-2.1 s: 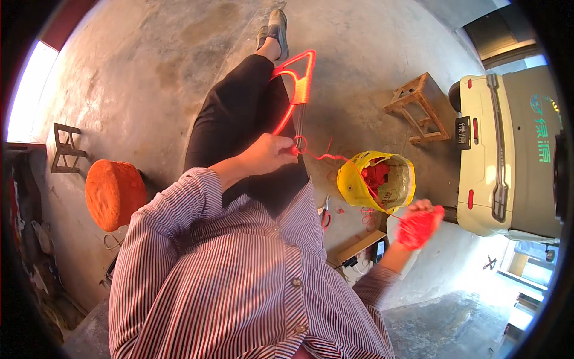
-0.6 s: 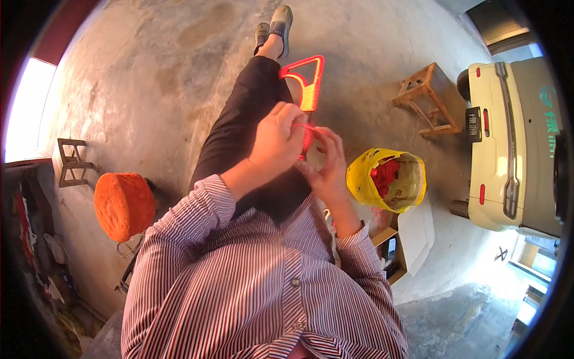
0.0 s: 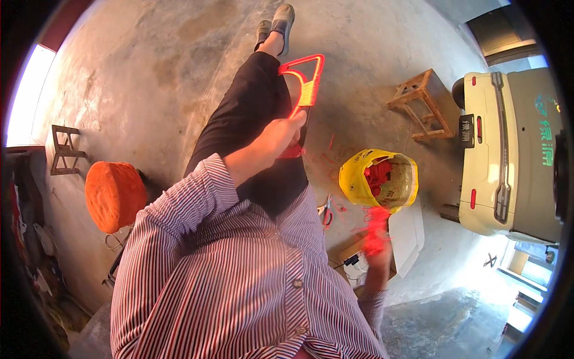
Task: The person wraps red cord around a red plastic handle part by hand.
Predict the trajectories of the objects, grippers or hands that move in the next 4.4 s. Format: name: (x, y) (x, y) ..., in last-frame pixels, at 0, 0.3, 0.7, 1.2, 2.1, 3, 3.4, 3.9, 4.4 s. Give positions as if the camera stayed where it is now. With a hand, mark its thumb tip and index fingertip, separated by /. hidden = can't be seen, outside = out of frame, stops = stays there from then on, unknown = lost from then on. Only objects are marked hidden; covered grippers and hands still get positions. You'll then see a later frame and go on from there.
bundle of red cord: (377, 231) (348, 208) (290, 132) (340, 142) (331, 162) (419, 209) (363, 210) (291, 132) (315, 134)
left hand: (301, 118)/(294, 139) (319, 177)/(312, 168) (291, 135)/(303, 121) (296, 149)/(293, 136) (291, 120)/(296, 125) (300, 137)/(300, 137) (318, 171)/(313, 152) (281, 134)/(294, 117) (286, 121)/(287, 106)
right hand: (380, 226)/(374, 218) (348, 210)/(339, 198) (338, 160)/(328, 151) (348, 154)/(355, 139) (329, 166)/(335, 150) (422, 192)/(410, 174) (380, 203)/(365, 187) (339, 140)/(331, 127) (326, 141)/(335, 125)

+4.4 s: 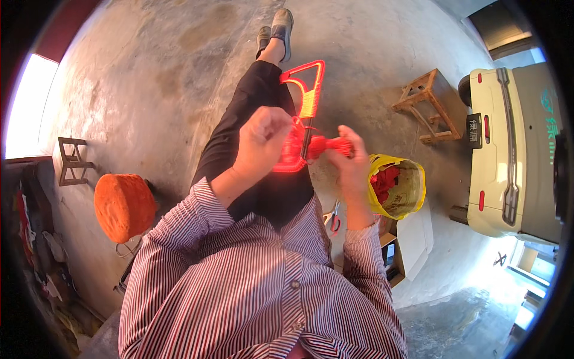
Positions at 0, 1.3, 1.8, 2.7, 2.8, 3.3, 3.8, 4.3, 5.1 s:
bundle of red cord: (318, 144) (292, 137) (439, 203) (344, 186) (353, 200) (332, 207) (269, 137) (428, 228) (345, 209)
left hand: (289, 134)/(289, 118) (289, 125)/(287, 131) (301, 132)/(304, 143) (300, 148)/(305, 147) (298, 150)/(303, 148) (329, 213)/(331, 185) (283, 154)/(295, 140) (298, 158)/(298, 134) (304, 170)/(312, 136)
right hand: (330, 151)/(339, 135) (302, 156)/(308, 138) (455, 192)/(451, 173) (338, 179)/(338, 172) (346, 193)/(349, 186) (351, 190)/(334, 178) (308, 159)/(312, 142) (435, 234)/(438, 210) (346, 205)/(341, 193)

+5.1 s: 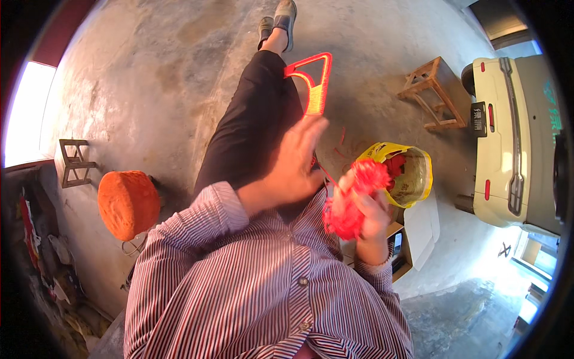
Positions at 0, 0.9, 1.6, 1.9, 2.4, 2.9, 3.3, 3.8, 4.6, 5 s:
bundle of red cord: (356, 197) (399, 151) (367, 207) (307, 143) (362, 147) (448, 329) (345, 168) (313, 146) (364, 203) (270, 113)
left hand: (312, 159)/(319, 124) (309, 128)/(313, 131) (335, 196)/(335, 174) (300, 147)/(313, 121) (302, 146)/(301, 121) (310, 147)/(307, 117) (302, 126)/(293, 127) (304, 122)/(306, 126) (335, 187)/(336, 162) (284, 140)/(298, 127)
right hand: (358, 193)/(352, 181) (408, 157)/(405, 141) (386, 204)/(371, 194) (351, 159)/(339, 147) (375, 156)/(378, 131) (487, 300)/(477, 296) (348, 177)/(350, 159) (318, 150)/(325, 136) (394, 188)/(372, 172) (328, 151)/(326, 138)

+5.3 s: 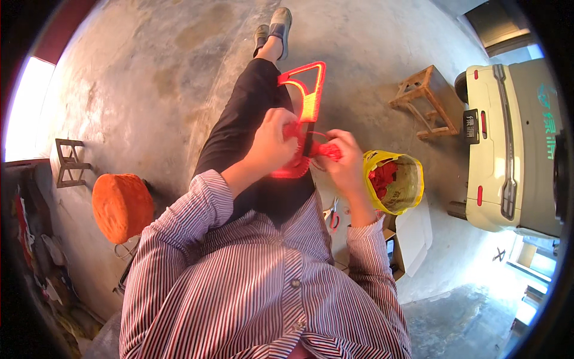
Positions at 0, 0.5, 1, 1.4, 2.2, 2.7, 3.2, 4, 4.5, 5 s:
bundle of red cord: (314, 147) (372, 288) (331, 173) (304, 150) (400, 206) (263, 140) (414, 203) (331, 170) (313, 150) (302, 146)
left hand: (294, 141)/(297, 120) (300, 150)/(298, 132) (297, 134)/(290, 132) (294, 122)/(296, 127) (313, 172)/(315, 146) (285, 152)/(299, 131) (301, 151)/(301, 135) (296, 129)/(285, 132) (307, 119)/(306, 125) (297, 121)/(294, 125)
right hand: (324, 156)/(330, 140) (430, 257)/(407, 255) (335, 181)/(337, 168) (309, 158)/(319, 137) (414, 211)/(408, 198) (311, 156)/(313, 141) (447, 184)/(440, 171) (336, 182)/(335, 162) (315, 146)/(323, 133) (310, 146)/(316, 130)

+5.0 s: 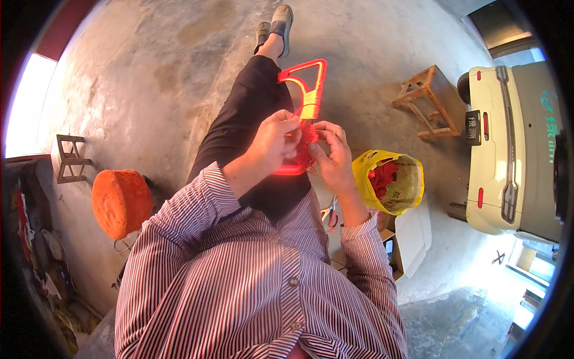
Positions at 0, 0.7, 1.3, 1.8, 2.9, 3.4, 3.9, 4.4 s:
bundle of red cord: (300, 144) (449, 184) (383, 215) (281, 147) (418, 276) (332, 184) (423, 171) (310, 161)
left hand: (295, 118)/(292, 123) (302, 128)/(300, 122) (308, 179)/(307, 146) (277, 151)/(293, 136) (300, 154)/(301, 139) (285, 135)/(283, 129) (304, 156)/(315, 141) (291, 137)/(284, 137)
right hand: (308, 144)/(315, 128) (468, 164)/(457, 154) (405, 208)/(389, 193) (332, 158)/(325, 149) (472, 224)/(454, 246) (334, 192)/(334, 175) (426, 181)/(433, 161) (299, 158)/(305, 141)

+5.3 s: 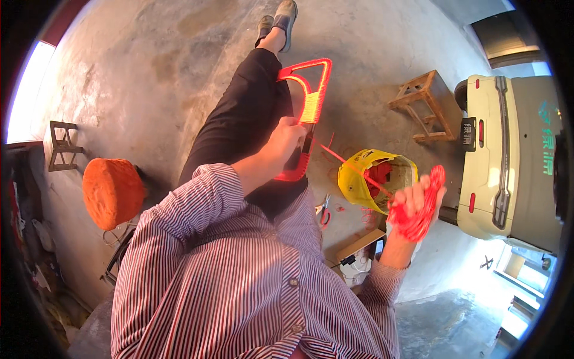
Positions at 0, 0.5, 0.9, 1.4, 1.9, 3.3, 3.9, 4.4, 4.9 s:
red cord-wrapped handle frame: (309, 120) (310, 119) (310, 119) (310, 119) (310, 119) (306, 142) (301, 137) (312, 144) (302, 138)
bundle of red cord: (419, 206) (383, 216) (291, 125) (275, 145) (290, 163) (336, 228) (297, 171) (311, 167) (454, 238)
left hand: (304, 134)/(301, 123) (314, 179)/(321, 150) (287, 145)/(299, 124) (264, 151)/(281, 145) (271, 159)/(281, 146) (296, 167)/(298, 142) (286, 151)/(278, 149) (298, 160)/(299, 156) (297, 144)/(294, 134)
right hand: (446, 188)/(430, 186) (410, 214)/(397, 190) (359, 167)/(339, 158) (314, 138)/(317, 130) (313, 159)/(312, 147) (344, 213)/(337, 207) (293, 175)/(300, 158) (294, 172)/(302, 149) (473, 223)/(467, 217)

